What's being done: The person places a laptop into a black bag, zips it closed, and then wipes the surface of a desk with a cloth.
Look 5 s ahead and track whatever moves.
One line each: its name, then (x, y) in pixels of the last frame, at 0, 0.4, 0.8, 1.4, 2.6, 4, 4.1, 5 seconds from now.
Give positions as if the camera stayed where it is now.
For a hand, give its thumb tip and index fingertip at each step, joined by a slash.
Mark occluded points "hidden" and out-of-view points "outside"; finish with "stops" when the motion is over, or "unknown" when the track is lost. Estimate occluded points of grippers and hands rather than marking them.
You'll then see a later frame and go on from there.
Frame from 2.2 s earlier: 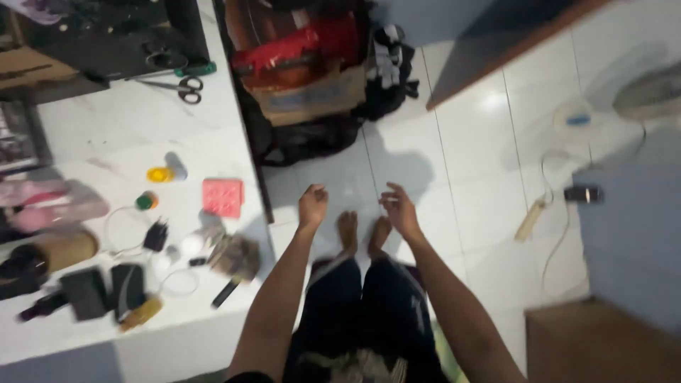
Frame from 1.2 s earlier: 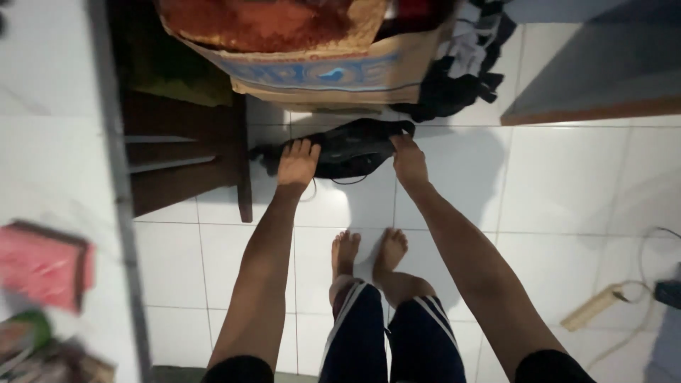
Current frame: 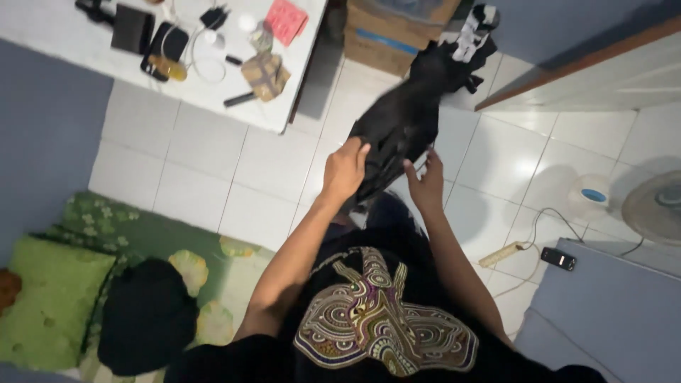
black laptop bag: (394, 133) (336, 189) (247, 233) outside outside outside outside outside
left hand: (367, 147)/(361, 147) (345, 205)/(353, 202) (275, 235)/(287, 239) outside outside outside outside outside
right hand: (405, 160)/(430, 149) (377, 237)/(366, 190) (314, 231)/(289, 222) (57, 174)/(21, 172) outside outside outside (50, 29)/(63, 37)

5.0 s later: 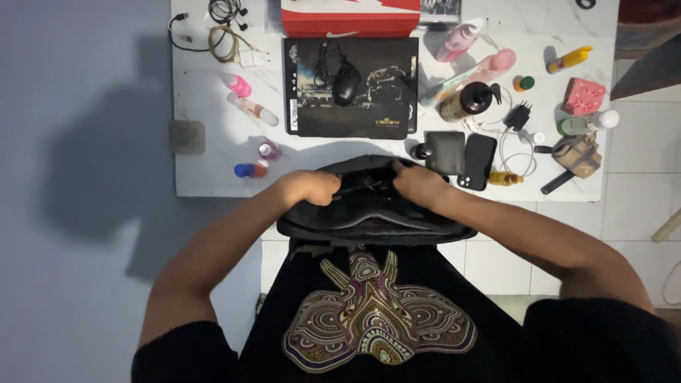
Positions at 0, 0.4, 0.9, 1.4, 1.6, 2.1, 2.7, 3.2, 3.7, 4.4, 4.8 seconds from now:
left hand: (332, 196)/(330, 193) (312, 189)/(310, 177) (296, 183)/(299, 172) (274, 203)/(289, 183) (284, 202)/(296, 189) (303, 202)/(300, 191) (289, 197)/(288, 191) (315, 202)/(311, 188) (327, 199)/(326, 187) (333, 213)/(332, 200) (349, 232)/(322, 226)
right hand: (402, 184)/(405, 185) (419, 191)/(432, 182) (358, 162)/(355, 156) (297, 191)/(302, 187) (302, 182)/(314, 179) (305, 184)/(311, 187) (429, 166)/(427, 168) (445, 190)/(445, 170) (404, 171)/(417, 183) (348, 125)/(321, 79) (363, 100)/(334, 80)

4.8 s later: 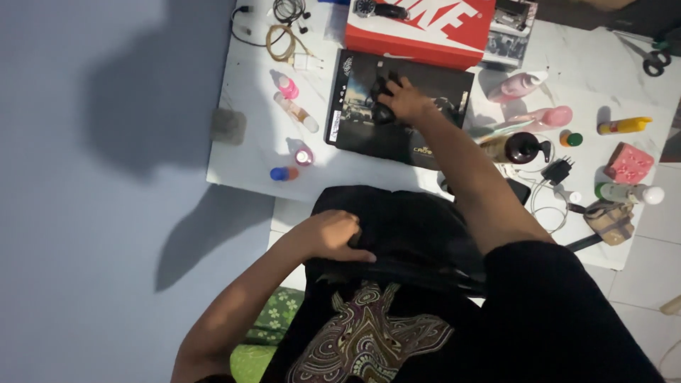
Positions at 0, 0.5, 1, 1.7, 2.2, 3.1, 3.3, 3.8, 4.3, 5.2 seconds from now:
black laptop bag: (399, 236) (403, 245) (402, 256) (405, 243) stops
black wired mouse: (385, 106) (406, 138) (528, 200) (466, 181) (365, 166) (364, 188) (428, 184) (387, 195) (351, 205) (361, 221)
left hand: (372, 262)/(344, 247) (403, 214)/(388, 207) (464, 239)/(470, 239) (467, 233)/(468, 149) (373, 158)/(361, 141) (373, 193)/(376, 162) (421, 154)/(415, 184) (291, 70)/(292, 18) (375, 152)/(380, 193) (395, 200)/(396, 227)
right hand: (403, 123)/(379, 97) (408, 165)/(410, 135) (506, 220)/(508, 198) (438, 222)/(480, 154) (519, 137)/(516, 139) (427, 160)/(419, 158) (413, 148)/(410, 143) (449, 166)/(429, 152) (475, 80)/(500, 92) (522, 96)/(527, 111)

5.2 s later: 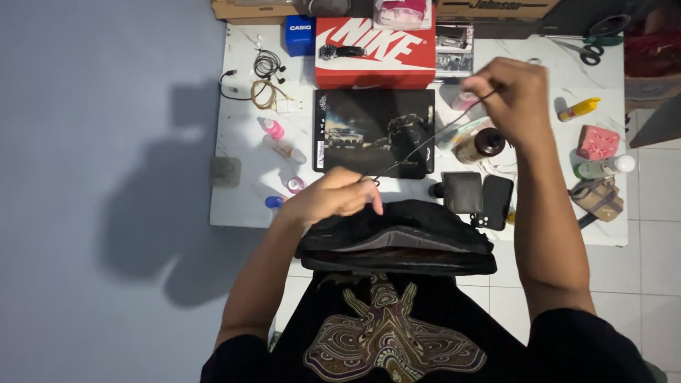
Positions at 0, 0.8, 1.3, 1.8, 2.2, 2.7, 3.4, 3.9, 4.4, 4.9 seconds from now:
black wired mouse: (349, 213) (363, 215) hidden hidden hidden (397, 137) (393, 142) (385, 171) (405, 152) (429, 173)
left hand: (373, 184)/(380, 211) (367, 173)/(387, 192) (340, 98)/(332, 75) (325, 124)/(352, 100) (392, 158)/(387, 209) (431, 141)/(410, 159) (406, 131)/(402, 128) (406, 135)/(407, 125) (418, 131)/(424, 126) (458, 149)/(459, 151)
right hand: (459, 81)/(470, 94) (446, 118)/(454, 115) (382, 201)/(392, 196) (410, 148)/(405, 150) (388, 168)/(391, 167) (409, 114)/(397, 119) (397, 141)/(394, 129) (411, 144)/(409, 134) (419, 134)/(414, 129) (427, 160)/(413, 155)

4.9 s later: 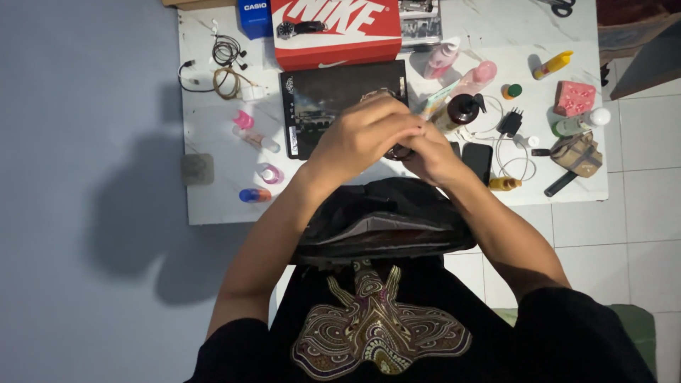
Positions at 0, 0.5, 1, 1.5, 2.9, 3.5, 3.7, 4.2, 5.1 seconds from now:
black laptop bag: (383, 221) (383, 221) (391, 237) (383, 225) (374, 222) (372, 225) (373, 223) (371, 224) (377, 221)
black wired mouse: (399, 151) (430, 187) (497, 207) (494, 220) hidden hidden hidden hidden hidden
left hand: (421, 124)/(422, 125) (412, 134)/(416, 127) (441, 212)/(447, 207) (371, 202)/(364, 201) (348, 206)/(347, 184) (322, 210)/(322, 211) (311, 216)/(307, 217) (308, 251)/(304, 250) (338, 148)/(318, 159)
right hand: (398, 137)/(384, 133) (398, 144)/(395, 165) (448, 164)/(458, 181) (438, 192)/(447, 206) (402, 218)/(385, 188) (342, 203)/(326, 195) (328, 220)/(308, 223) (395, 199)/(401, 200) (376, 159)/(372, 164)

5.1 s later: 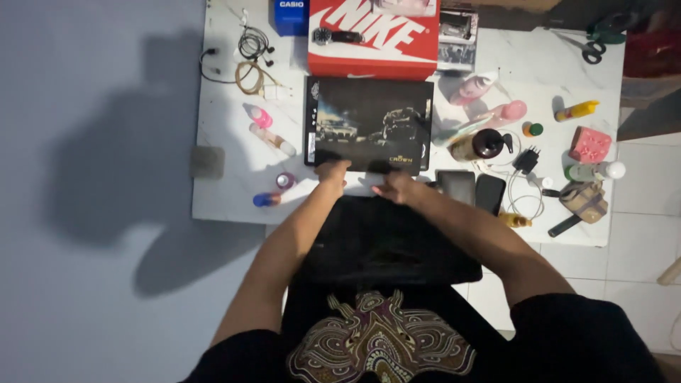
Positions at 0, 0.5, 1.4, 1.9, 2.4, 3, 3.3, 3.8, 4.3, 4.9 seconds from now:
black laptop bag: (383, 243) (383, 243) (383, 243) (383, 235) (390, 203) (380, 198) (379, 212) (368, 228) (379, 224) (380, 208)
black laptop with printed mouse pad: (368, 124) (368, 123) (375, 97) (376, 84) (376, 49) (374, 148) (406, 149) (384, 168) (378, 220) (364, 209)
left hand: (350, 160)/(327, 168) (338, 150)/(329, 161) (332, 93)/(329, 106) (368, 235)/(366, 228) (355, 179)/(361, 173) (351, 160)/(351, 158) (337, 204)/(344, 190) (345, 192)/(348, 185) (319, 191)/(314, 183) (332, 192)/(317, 191)
right hand: (385, 175)/(379, 179) (391, 155)/(395, 166) (384, 110)/(366, 79) (377, 91)/(381, 84) (403, 80)/(418, 44) (444, 204)/(463, 149) (468, 213)/(509, 206) (458, 237)/(486, 219) (443, 244)/(444, 217) (395, 227)/(381, 204)

